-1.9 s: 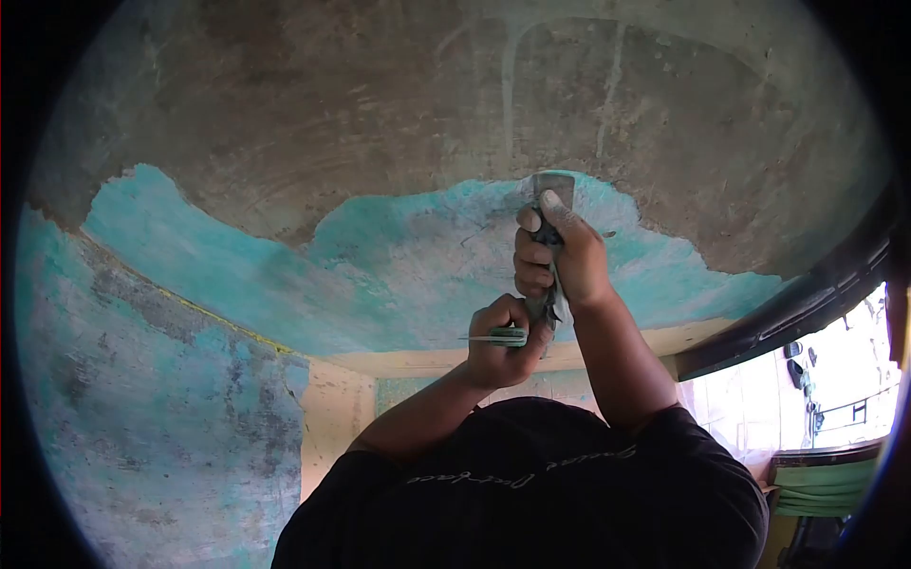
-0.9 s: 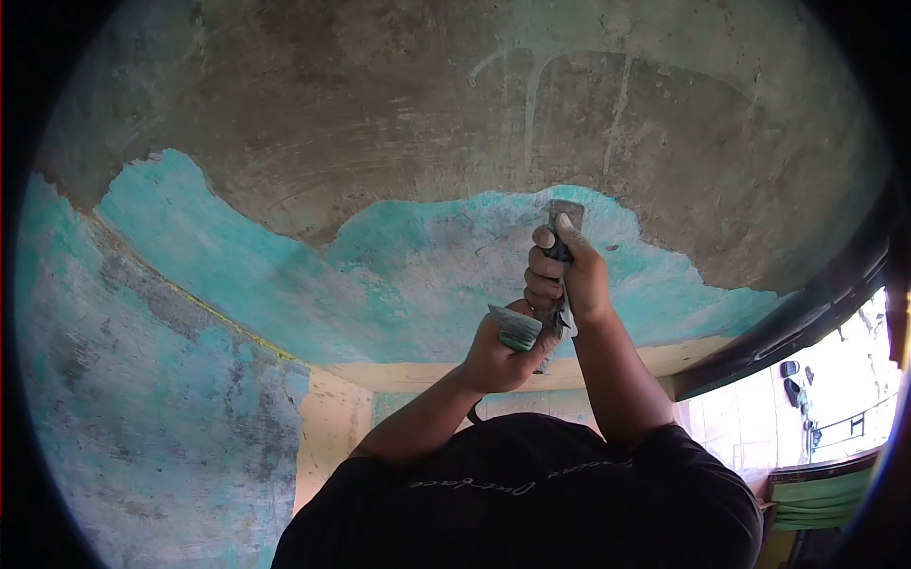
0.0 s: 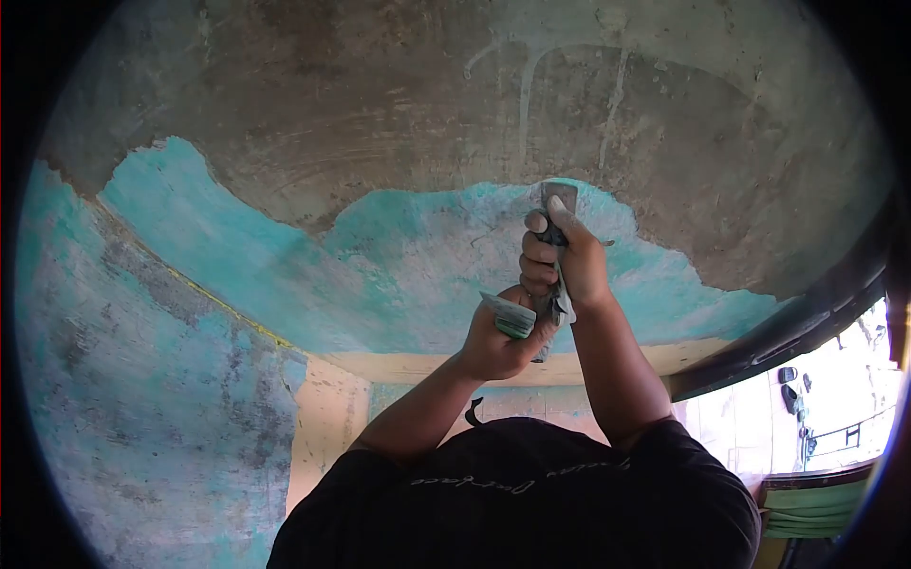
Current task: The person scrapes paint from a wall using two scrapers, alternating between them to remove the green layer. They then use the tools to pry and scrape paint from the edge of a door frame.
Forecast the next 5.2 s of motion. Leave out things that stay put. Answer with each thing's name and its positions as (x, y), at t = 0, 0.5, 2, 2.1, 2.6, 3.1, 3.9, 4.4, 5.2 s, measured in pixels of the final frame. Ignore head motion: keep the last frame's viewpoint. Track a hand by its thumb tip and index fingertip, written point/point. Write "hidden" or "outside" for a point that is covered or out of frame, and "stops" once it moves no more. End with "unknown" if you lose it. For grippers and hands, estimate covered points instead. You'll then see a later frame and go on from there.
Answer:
left hand: (560, 325)/(526, 329) (561, 326)/(548, 324) (567, 328)/(547, 325) (565, 325)/(560, 317) (560, 328)/(536, 325) (561, 331)/(533, 326) (562, 326)/(540, 326) (555, 325)/(551, 316) (560, 329)/(532, 328)

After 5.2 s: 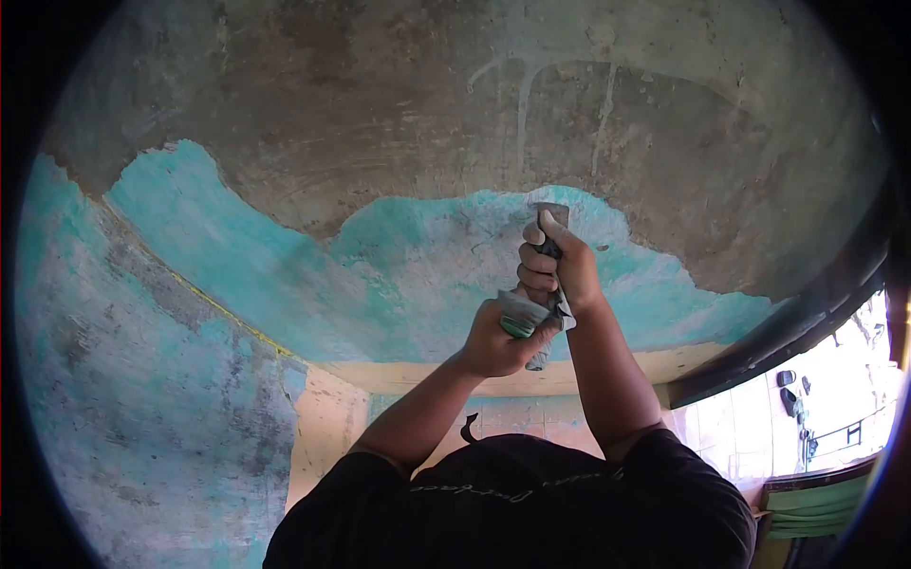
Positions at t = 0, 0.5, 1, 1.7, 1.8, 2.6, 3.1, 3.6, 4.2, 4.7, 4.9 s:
long narrow scraper with wrapped handle: (547, 277) (544, 268) (545, 263) (554, 257) (556, 256) (556, 269) (558, 261) (562, 271) (559, 274) (569, 278) (567, 265)
left hand: (557, 328)/(531, 327) (551, 319)/(525, 316) (550, 317)/(521, 316) (550, 326)/(522, 319) (552, 329)/(524, 320) (557, 324)/(534, 320) (562, 321)/(536, 319) (566, 321)/(547, 316) (569, 324)/(539, 323) (579, 325)/(549, 326) (568, 319)/(554, 313)
right hand: (550, 213)/(541, 240) (551, 201)/(538, 229) (556, 202)/(540, 231) (567, 203)/(547, 231) (570, 201)/(550, 231) (568, 209)/(552, 236) (567, 200)/(552, 229) (573, 206)/(558, 234) (566, 212)/(554, 236) (574, 213)/(563, 238) (571, 204)/(559, 229)

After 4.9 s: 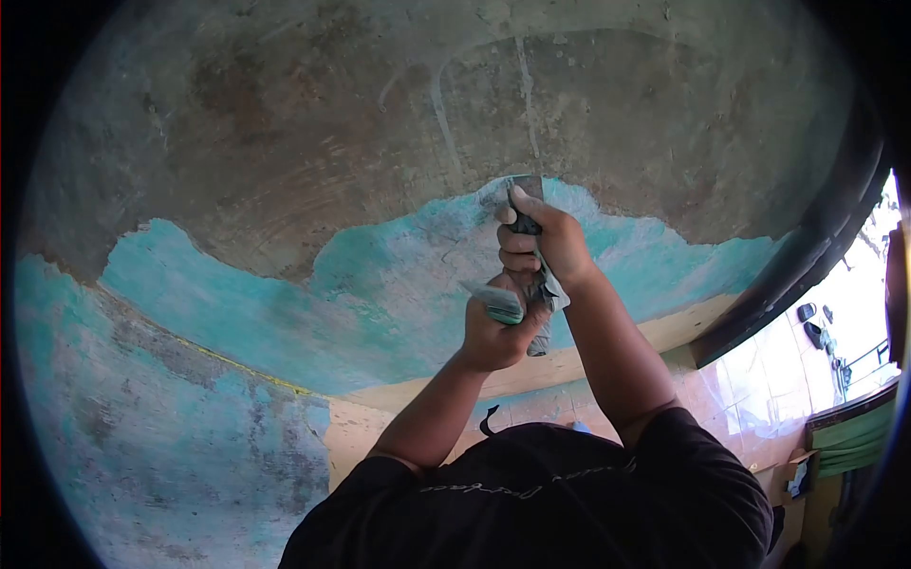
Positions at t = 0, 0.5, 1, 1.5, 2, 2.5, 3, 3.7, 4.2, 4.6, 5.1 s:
long narrow scraper with wrapped handle: (531, 256) (534, 266) (529, 255) (536, 266) (529, 257) (536, 261) (544, 257) (536, 262) (537, 257) (516, 303) (438, 348)
green-handled putty knife: (500, 304) (501, 307) (483, 296) (500, 302) (487, 296) (500, 296) (507, 294) (500, 302) (505, 297) (487, 334) (426, 391)
left hand: (545, 310)/(531, 306) (545, 310)/(516, 316) (536, 305)/(507, 309) (543, 309)/(512, 313) (539, 307)/(507, 312) (550, 308)/(517, 313) (552, 305)/(522, 311) (546, 307)/(517, 312) (550, 302)/(524, 305) (511, 346)/(508, 330) (436, 396)/(431, 386)
right hand: (521, 193)/(513, 221) (528, 198)/(518, 225) (528, 190)/(516, 218) (535, 196)/(523, 220) (528, 192)/(520, 220) (535, 192)/(527, 220) (544, 193)/(533, 219) (532, 200)/(522, 229) (535, 190)/(524, 220) (526, 290)/(507, 306) (443, 351)/(435, 360)

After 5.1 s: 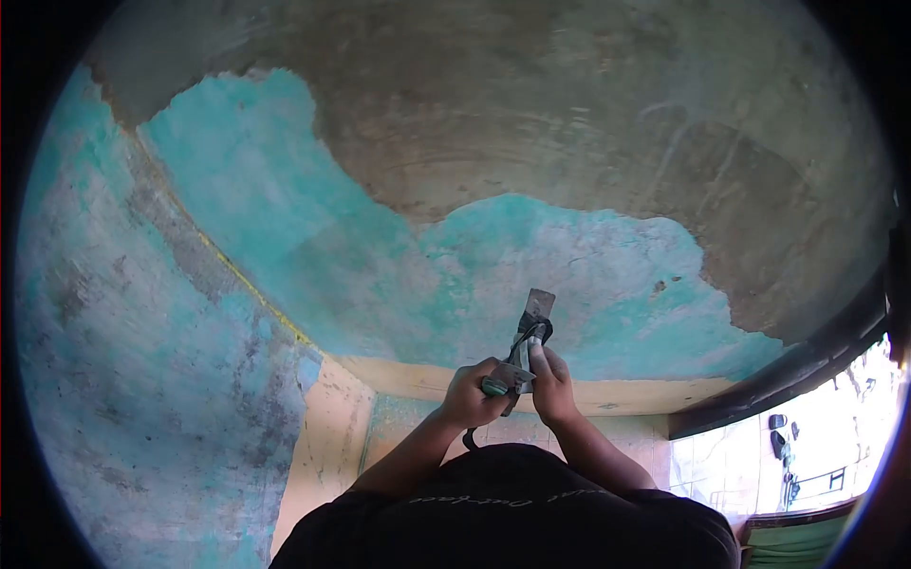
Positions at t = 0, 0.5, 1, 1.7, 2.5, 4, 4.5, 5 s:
long narrow scraper with wrapped handle: (530, 344) (457, 362) (479, 364) (511, 338) (517, 329) (516, 300) (518, 326) (516, 312)
green-handled putty knife: (503, 383) (424, 388) (444, 368) (471, 349) (478, 339) (478, 316) (481, 340) (479, 325)
left hand: (510, 391)/(510, 379) (444, 405)/(440, 395) (471, 396)/(474, 388) (498, 369)/(502, 373) (506, 345)/(514, 361) (510, 331)/(517, 348) (515, 348)/(518, 362) (514, 334)/(519, 352)
right hand: (534, 348)/(519, 355) (461, 369)/(452, 367) (483, 370)/(472, 371) (513, 333)/(510, 310) (520, 289)/(515, 299) (516, 266)/(508, 273) (521, 286)/(514, 295) (519, 273)/(513, 280)

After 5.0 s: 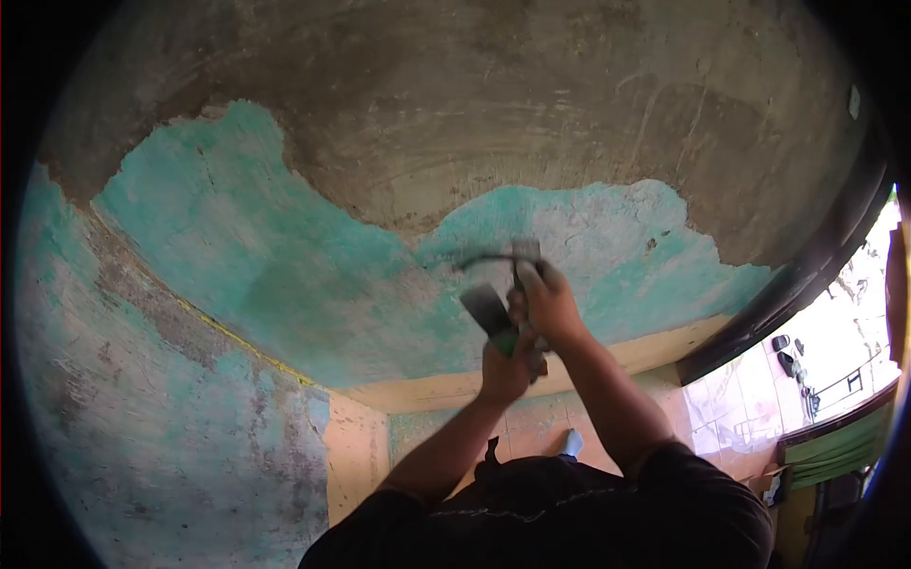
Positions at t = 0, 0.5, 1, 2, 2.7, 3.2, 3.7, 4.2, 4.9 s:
long narrow scraper with wrapped handle: (528, 302) (520, 282) (529, 301) (656, 286) (687, 261) (663, 269) (660, 273) (657, 260) (659, 252)
green-handled putty knife: (494, 323) (485, 305) (489, 327) (613, 308) (658, 275) (644, 293) (630, 290) (630, 274) (634, 270)
left hand: (532, 323)/(539, 339) (525, 313)/(530, 323) (527, 340)/(525, 345) (642, 323)/(633, 323) (687, 297)/(665, 290) (673, 300)/(664, 293) (658, 292)/(649, 277) (658, 277)/(652, 265) (664, 272)/(657, 259)
right hand: (523, 262)/(518, 271) (513, 248)/(511, 260) (547, 280)/(556, 251) (678, 284)/(674, 264) (694, 264)/(697, 264) (667, 276)/(657, 271) (664, 272)/(654, 269) (660, 244)/(648, 247) (660, 237)/(648, 241)

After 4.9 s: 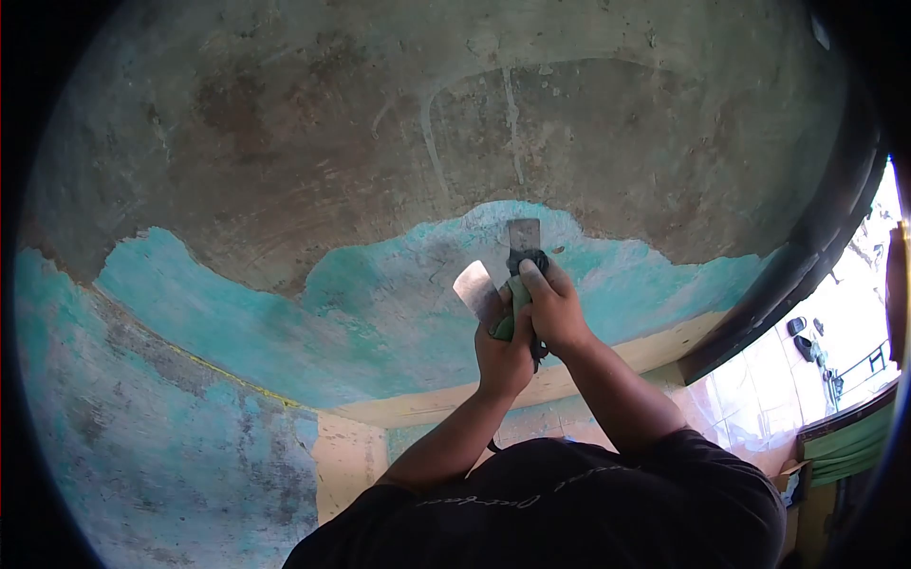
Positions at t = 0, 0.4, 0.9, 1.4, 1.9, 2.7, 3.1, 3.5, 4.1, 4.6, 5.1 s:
long narrow scraper with wrapped handle: (527, 280) (525, 273) (524, 281) (521, 270) (524, 282) (507, 270) stops
green-handled putty knife: (488, 306) (485, 298) (484, 304) (478, 292) (482, 300) (465, 294) (464, 287) (464, 297) (467, 289) stops
left hand: (529, 304)/(527, 288) (527, 303)/(525, 285) (526, 305)/(525, 289) (524, 300)/(523, 284) (522, 303)/(520, 286) (507, 298)/(509, 286) (510, 296)/(510, 283) (507, 299)/(508, 292) stops
right hand: (526, 262)/(514, 269) (526, 259)/(515, 268) (524, 263)/(513, 269) (521, 257)/(510, 264) (522, 261)/(510, 267) (508, 253)/(495, 261) (510, 254)/(498, 261) (507, 258)/(496, 268) (512, 253)/(496, 260) stops

